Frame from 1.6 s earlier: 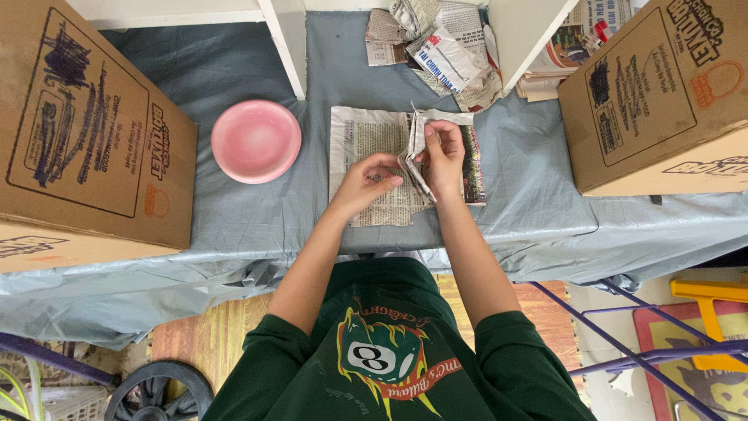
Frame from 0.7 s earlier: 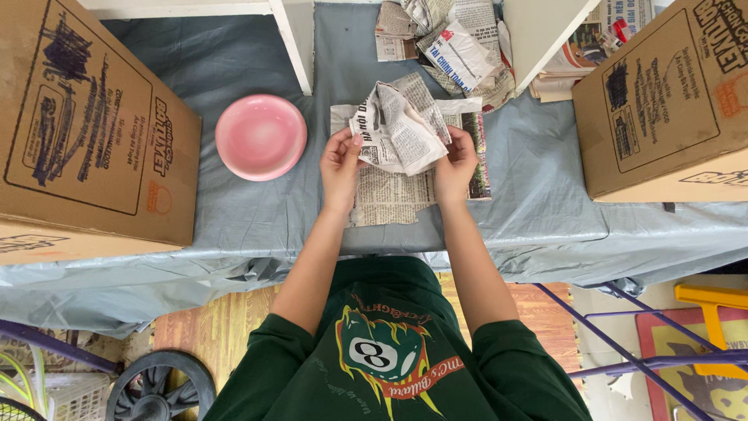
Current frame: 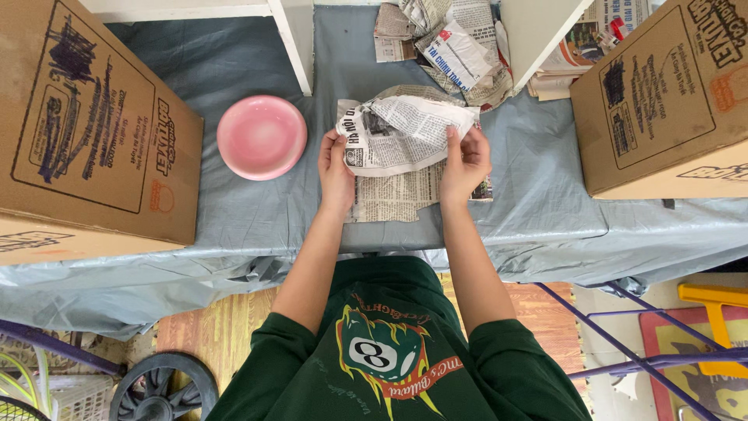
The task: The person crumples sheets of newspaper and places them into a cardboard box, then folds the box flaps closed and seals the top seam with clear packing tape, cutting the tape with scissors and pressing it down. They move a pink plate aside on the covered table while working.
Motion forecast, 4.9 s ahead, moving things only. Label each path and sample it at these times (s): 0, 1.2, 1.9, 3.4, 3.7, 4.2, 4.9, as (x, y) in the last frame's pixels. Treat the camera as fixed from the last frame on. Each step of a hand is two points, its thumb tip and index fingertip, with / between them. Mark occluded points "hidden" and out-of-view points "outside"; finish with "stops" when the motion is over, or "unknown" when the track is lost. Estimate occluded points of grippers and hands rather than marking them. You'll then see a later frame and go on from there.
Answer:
newspaper sheet with black headline: (404, 132) (437, 133) (409, 120) (469, 136) (483, 135) (477, 167) (465, 154)
yellowed newspaper sheet: (400, 189) (400, 189) (400, 189) (380, 193) (391, 203) (372, 139) (348, 148)
left hand: (340, 141)/(344, 134) (371, 176)/(368, 153) (353, 185)/(334, 157) (372, 170)/(368, 140) (398, 185)/(402, 159) (383, 171)/(360, 145) (381, 171)/(349, 155)
right hand: (453, 135)/(460, 130) (493, 199)/(509, 177) (390, 185)/(395, 146) (416, 222)/(414, 166) (420, 195)/(421, 172) (401, 228)/(399, 198) (400, 189)/(395, 140)

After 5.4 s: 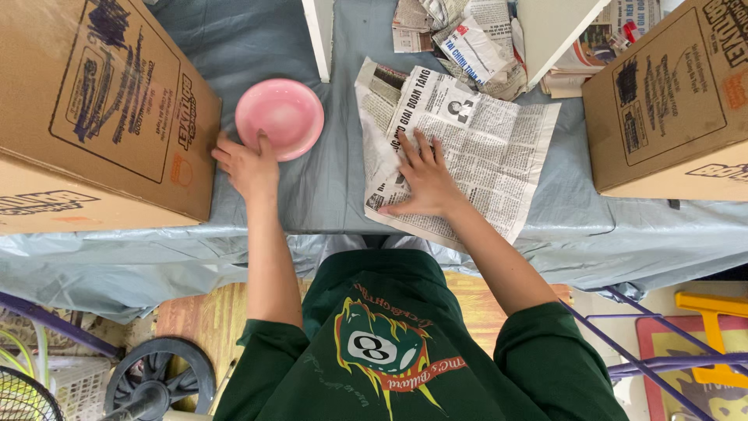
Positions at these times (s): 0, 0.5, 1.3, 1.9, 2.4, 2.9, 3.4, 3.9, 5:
pink plate: (279, 119) (276, 117) (516, 200) (414, 157) (423, 149) stops
newspaper sheet with black headline: (463, 154) (457, 163) (445, 160) (454, 189) (468, 181) (466, 178) (463, 179) (464, 172) (479, 174)
left hand: (263, 132)/(230, 134) (251, 121)/(253, 129) (465, 185)/(473, 172) (374, 152)/(377, 147) (393, 141)/(388, 138) (390, 142)/(379, 127) (388, 148)/(374, 131) (389, 142)/(377, 138) (343, 158)/(307, 143)
right hand: (386, 213)/(390, 150) (377, 216)/(379, 148) (378, 212)/(385, 147) (425, 165)/(419, 127) (462, 109)/(449, 97) (445, 102)/(455, 79) (459, 91)/(465, 86) (446, 159)/(464, 124) (512, 198)/(509, 189)

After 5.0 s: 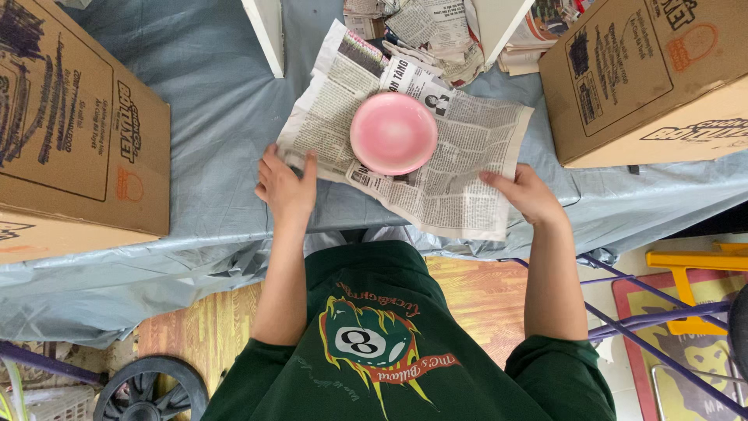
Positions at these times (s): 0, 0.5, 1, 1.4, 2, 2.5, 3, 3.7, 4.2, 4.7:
pink plate: (394, 133) (398, 120) (403, 106) (397, 108) (406, 111) hidden hidden hidden hidden hidden
newspaper sheet with black headline: (450, 158) (422, 112) (426, 122) (421, 124) (422, 133) (400, 128) (402, 135) (391, 151) (386, 150) (380, 149)
yellowed newspaper sheet: (331, 113) (338, 109) (345, 104) (339, 101) (385, 98) (381, 100) (381, 101) (382, 111) (377, 115) (380, 123)
left hand: (311, 155)/(272, 143) (367, 180)/(343, 112) (387, 177)/(378, 155) (351, 134)/(312, 112) (391, 167)/(379, 149) (391, 160)/(377, 126) (391, 157)/(382, 143) (375, 155)/(368, 136) (370, 164)/(370, 151) (362, 189)/(365, 153)
right hand: (484, 178)/(480, 170) (411, 161)/(392, 138) (397, 193)/(395, 149) (384, 168)/(385, 146) (457, 122)/(465, 109) (410, 125)/(407, 112) (427, 93)/(428, 88) (405, 135)/(399, 127) (403, 200)/(378, 133) (383, 192)/(364, 149)

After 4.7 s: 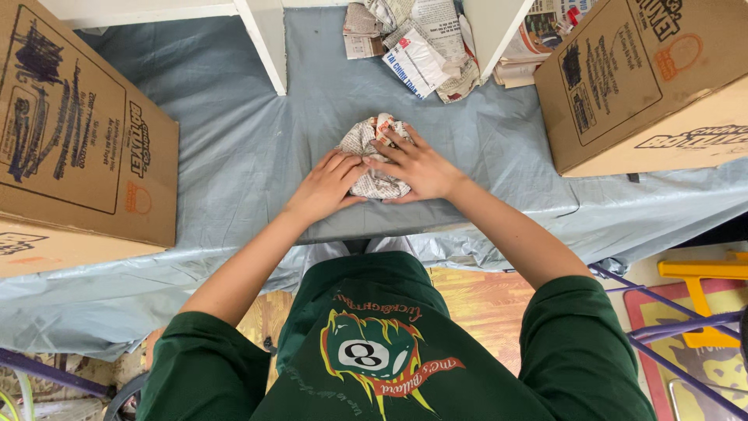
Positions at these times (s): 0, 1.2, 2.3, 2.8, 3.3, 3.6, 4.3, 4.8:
newspaper sheet with black headline: (381, 161) (432, 122) (591, 155) (579, 164) (581, 166) (577, 169) hidden hidden
yellowed newspaper sheet: (369, 136) (427, 93) (583, 142) (566, 151) (567, 154) (564, 156) hidden hidden
folded newspaper scrap with blue headline: (417, 62) (417, 62) (417, 62) (417, 62) (417, 62) (417, 62) (417, 62) (396, 84)
left hand: (364, 201)/(366, 165) (454, 56)/(418, 40) (600, 94)/(607, 81) (603, 103)/(608, 89) (605, 103)/(613, 85) (605, 104)/(614, 83) (408, 162)/(408, 136) (422, 160)/(420, 129)
right hand: (385, 203)/(366, 161) (448, 119)/(457, 67) (598, 129)/(566, 113) (575, 165)/(543, 130) (587, 176)/(551, 139) (582, 162)/(566, 130) (736, 49)/outside (440, 122)/(438, 108)

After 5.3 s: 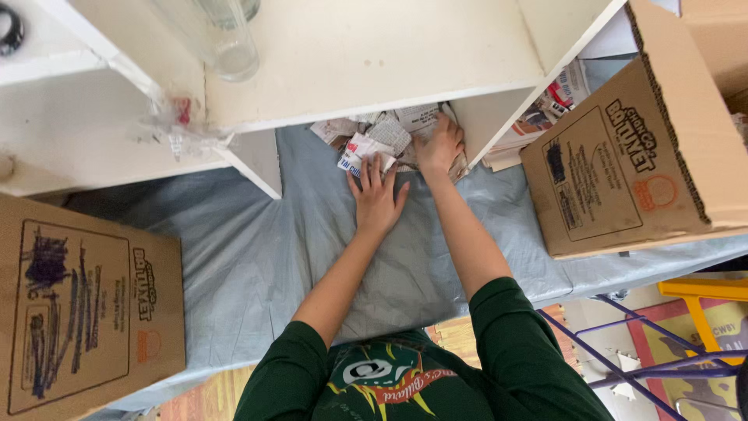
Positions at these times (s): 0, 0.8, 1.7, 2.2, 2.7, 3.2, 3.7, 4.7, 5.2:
newspaper sheet with car photos: (418, 126) (381, 181) (366, 222) (342, 239) (354, 256) (382, 227) (380, 239) (399, 217) (392, 217)
folded newspaper scrap with blue headline: (365, 156) (345, 175) stops
left hand: (407, 186)/(393, 164) (357, 186)/(368, 177) (296, 215)/(293, 209) (293, 209)/(297, 223) (306, 241)/(297, 248) (360, 262)/(354, 259) (276, 247)/(272, 255) (353, 254)/(336, 222) (357, 255)/(341, 225)
right hand: (415, 138)/(438, 112) (406, 180)/(416, 183) (431, 188)/(426, 203) (404, 266)/(428, 225) (413, 218)/(422, 206) (359, 241)/(359, 232) (459, 220)/(460, 213) (365, 164)/(369, 128) (309, 52)/(320, 17)

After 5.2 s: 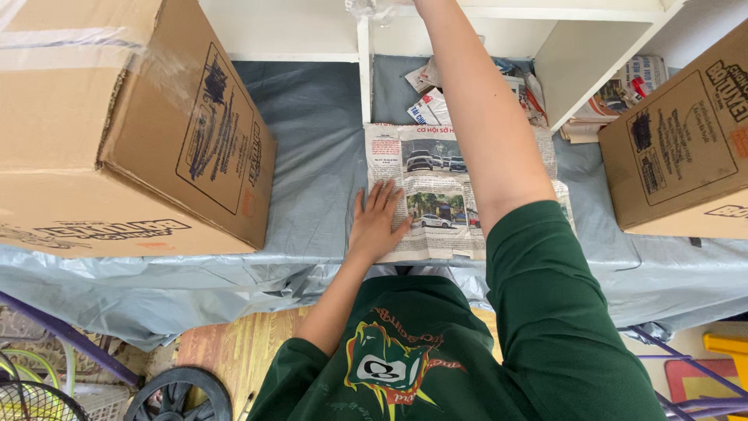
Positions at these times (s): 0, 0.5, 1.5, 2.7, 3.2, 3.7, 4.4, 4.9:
newspaper sheet with car photos: (450, 189) (458, 193) (471, 191) (445, 160) (444, 161) (441, 177) (434, 171) (454, 179)
tall clear drinking glass: hidden (431, 51) (407, 192) hidden hidden hidden hidden hidden
left hand: (409, 219)/(399, 189) (409, 219)/(396, 189) (395, 188)/(379, 154) (405, 175)/(393, 167) (418, 156)/(400, 156) (406, 173)/(403, 177) (414, 170)/(405, 166) (419, 155)/(409, 163)
right hand: (412, 19)/outside (429, 25)/outside (409, 205)/(432, 182) (428, 221)/(438, 193) (431, 215)/(447, 174) (443, 204)/(449, 180) (437, 199)/(444, 172) (481, 216)/(498, 199)

